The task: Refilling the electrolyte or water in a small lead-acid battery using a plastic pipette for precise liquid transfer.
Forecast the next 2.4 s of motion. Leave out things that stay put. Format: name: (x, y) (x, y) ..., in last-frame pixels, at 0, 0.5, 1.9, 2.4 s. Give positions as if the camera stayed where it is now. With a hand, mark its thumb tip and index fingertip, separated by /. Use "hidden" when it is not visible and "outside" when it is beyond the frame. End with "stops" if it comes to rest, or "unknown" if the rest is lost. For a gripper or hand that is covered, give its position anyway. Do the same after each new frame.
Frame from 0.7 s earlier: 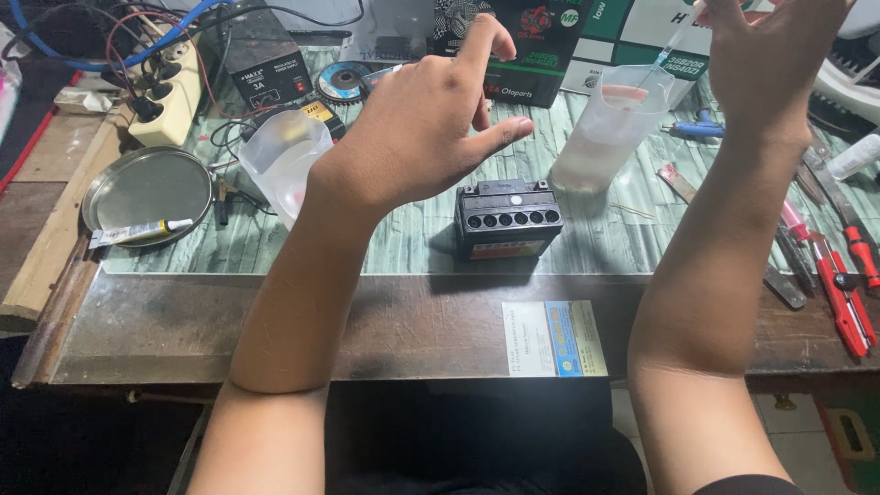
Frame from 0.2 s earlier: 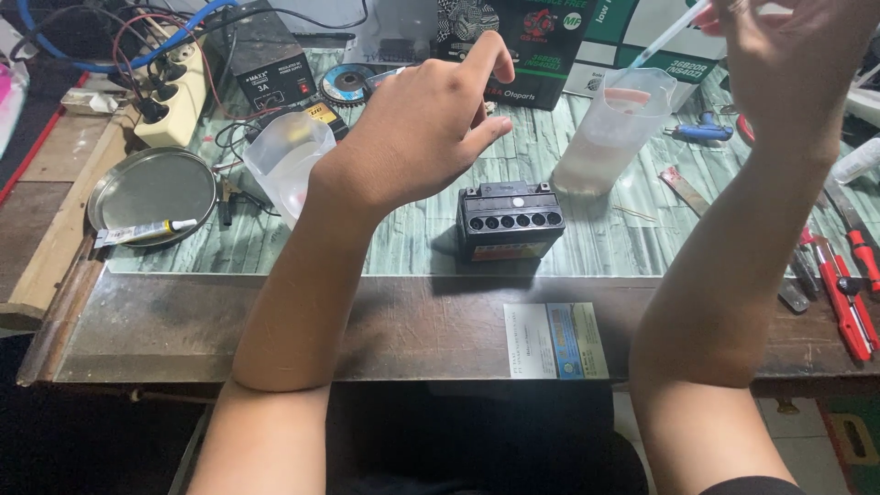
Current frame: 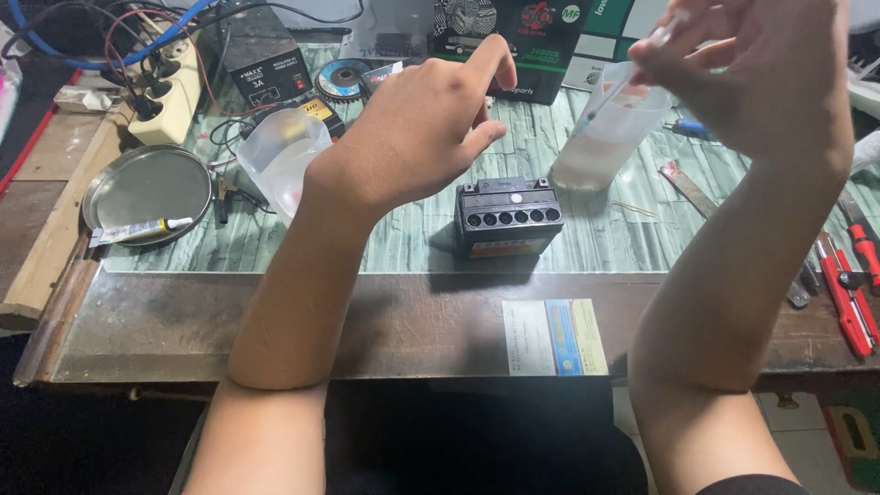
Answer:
small clear plastic syringe-style pipette: (630, 71) (552, 150) (541, 155) (549, 149)
left hand: (498, 127)/(498, 91) (509, 151)/(501, 115) (506, 158)/(494, 123) (506, 159)/(490, 125)
right hand: (628, 41)/(676, 34) (547, 154)/(571, 116) (536, 158)/(559, 119) (546, 155)/(567, 115)

